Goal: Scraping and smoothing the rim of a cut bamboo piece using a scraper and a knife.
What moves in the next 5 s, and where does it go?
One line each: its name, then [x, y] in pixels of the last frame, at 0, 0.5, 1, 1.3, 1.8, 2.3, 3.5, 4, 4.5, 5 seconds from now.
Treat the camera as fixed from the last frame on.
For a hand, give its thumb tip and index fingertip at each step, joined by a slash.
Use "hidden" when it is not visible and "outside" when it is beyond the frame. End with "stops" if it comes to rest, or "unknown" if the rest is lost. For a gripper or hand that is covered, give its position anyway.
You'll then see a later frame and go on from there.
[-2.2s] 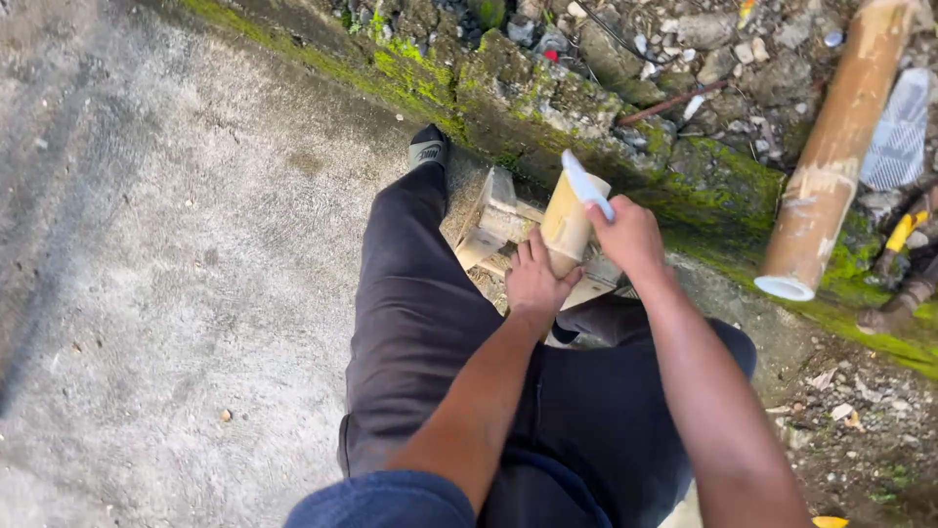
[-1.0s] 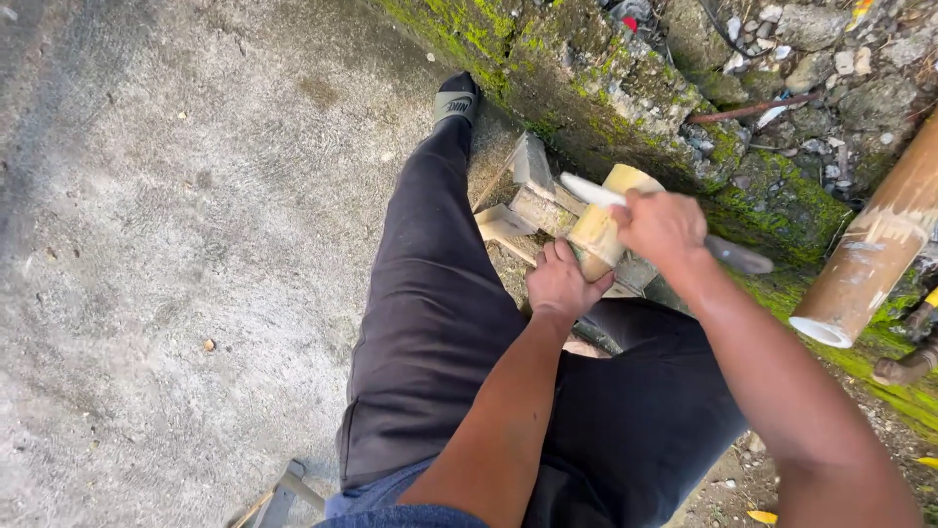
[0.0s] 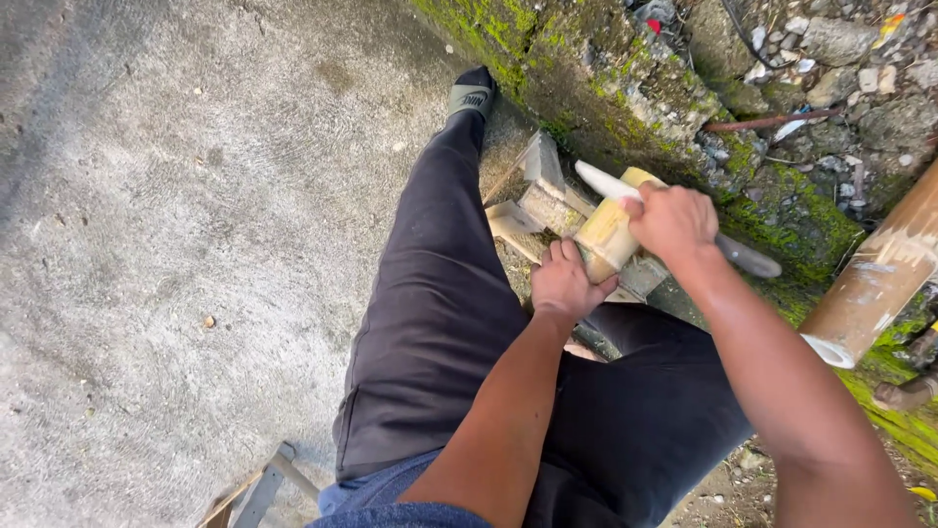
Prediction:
short cut bamboo piece: [602, 243] [600, 246] [604, 254] [600, 263] stops
long knife with dark handle: [674, 219] [672, 223] [738, 325] [775, 359] [631, 296] [638, 264] [643, 255] [633, 271] [657, 232] [659, 239]
left hand: [617, 281]/[563, 243] [614, 285]/[562, 248] [617, 293]/[598, 222] [608, 312]/[640, 276] [589, 212]/[577, 213] [612, 195]/[608, 170] [619, 197]/[613, 163] [613, 218]/[606, 187] [640, 175]/[628, 142] [642, 183]/[632, 149]
right hand: [620, 204]/[641, 205] [619, 206]/[640, 208] [750, 310]/[731, 287] [784, 361]/[745, 326] [622, 295]/[650, 316] [603, 260]/[649, 280] [609, 247]/[651, 273] [599, 265]/[640, 294] [621, 222]/[668, 255] [625, 231]/[666, 259]

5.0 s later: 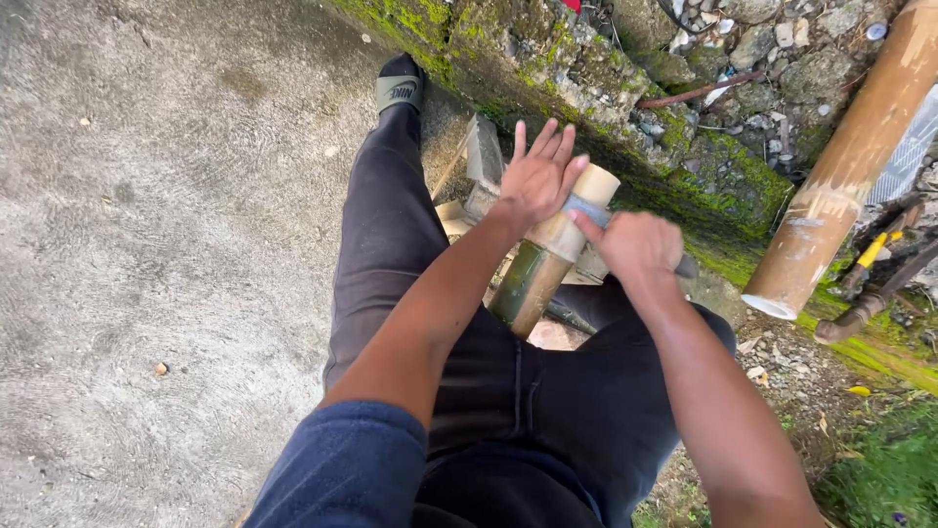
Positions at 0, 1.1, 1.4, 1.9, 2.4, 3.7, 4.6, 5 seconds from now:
long knife with dark handle: [607, 223] [606, 237] [603, 248] [604, 253] [637, 181] [630, 190] [624, 185] [620, 191]
left hand: [583, 165]/[569, 128] [572, 183]/[560, 161] [574, 186]/[554, 151] [578, 189]/[562, 167] [608, 116]/[587, 105] [577, 132]/[561, 136] [572, 135]/[555, 133] [567, 136]/[552, 133]
right hand: [573, 220]/[616, 241] [563, 234]/[617, 254] [566, 248]/[612, 264] [571, 249]/[615, 269] [602, 184]/[645, 210] [589, 188]/[639, 212] [580, 186]/[630, 210] [578, 186]/[630, 201]

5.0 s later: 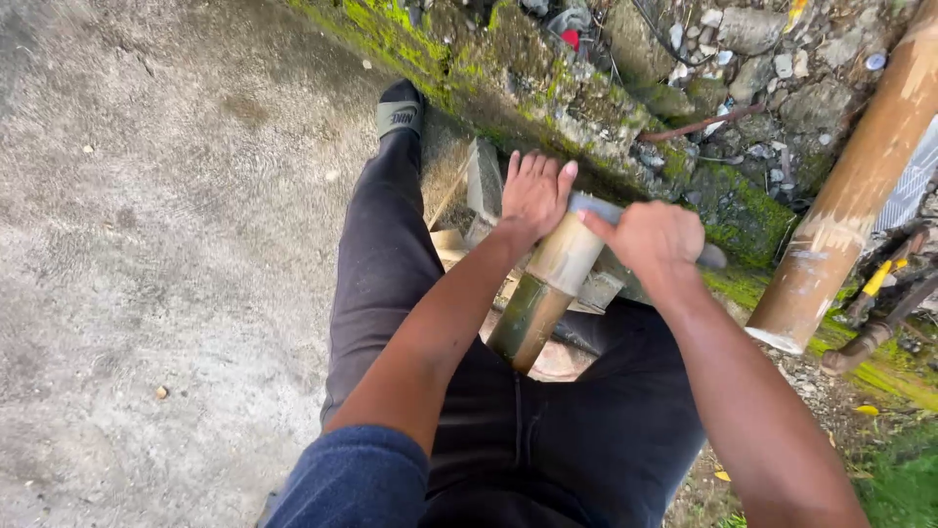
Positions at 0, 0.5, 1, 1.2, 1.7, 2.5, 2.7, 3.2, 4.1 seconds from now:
long knife with dark handle: [624, 220] [615, 206] [620, 203] [671, 189] [694, 228] [652, 217] [635, 233] [622, 217] [617, 209]
left hand: [570, 163]/[555, 158] [566, 158]/[547, 154] [563, 150]/[538, 145] [566, 172]/[534, 139] [558, 141]/[536, 158] [628, 150]/[599, 142] [687, 215]/[685, 172] [635, 230]/[644, 132] [631, 224]/[623, 139]
right hand: [581, 215]/[635, 229] [573, 208]/[625, 224] [582, 204]/[634, 223] [652, 215]/[664, 256] [687, 231]/[659, 266] [665, 222]/[635, 254] [626, 226]/[623, 246] [608, 224]/[617, 235] [601, 227]/[611, 231]

